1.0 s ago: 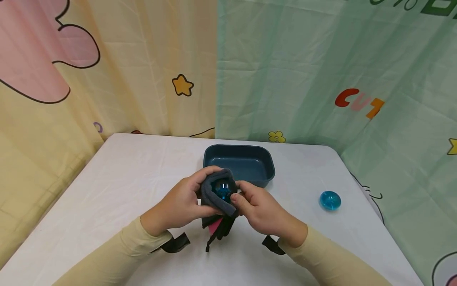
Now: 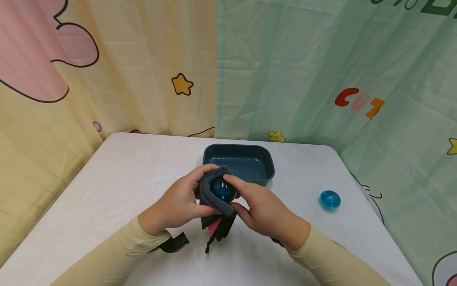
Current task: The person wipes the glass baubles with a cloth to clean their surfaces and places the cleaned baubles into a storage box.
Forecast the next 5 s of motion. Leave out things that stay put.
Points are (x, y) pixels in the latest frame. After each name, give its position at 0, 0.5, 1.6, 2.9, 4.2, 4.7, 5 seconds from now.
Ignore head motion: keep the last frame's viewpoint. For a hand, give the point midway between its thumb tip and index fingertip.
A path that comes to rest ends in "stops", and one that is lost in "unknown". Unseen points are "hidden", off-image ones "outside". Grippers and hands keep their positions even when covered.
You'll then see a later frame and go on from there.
blue glass bauble: (224, 189) (224, 192) (225, 192) (224, 191) (226, 199) (225, 203) (224, 205)
dark gray cloth: (206, 195) (208, 198) (208, 197) (207, 196) (210, 205) (208, 209) (207, 210)
left hand: (221, 191) (223, 193) (223, 193) (222, 192) (226, 200) (223, 203) (224, 207)
right hand: (226, 192) (226, 192) (227, 189) (228, 193) (229, 201) (228, 206) (227, 209)

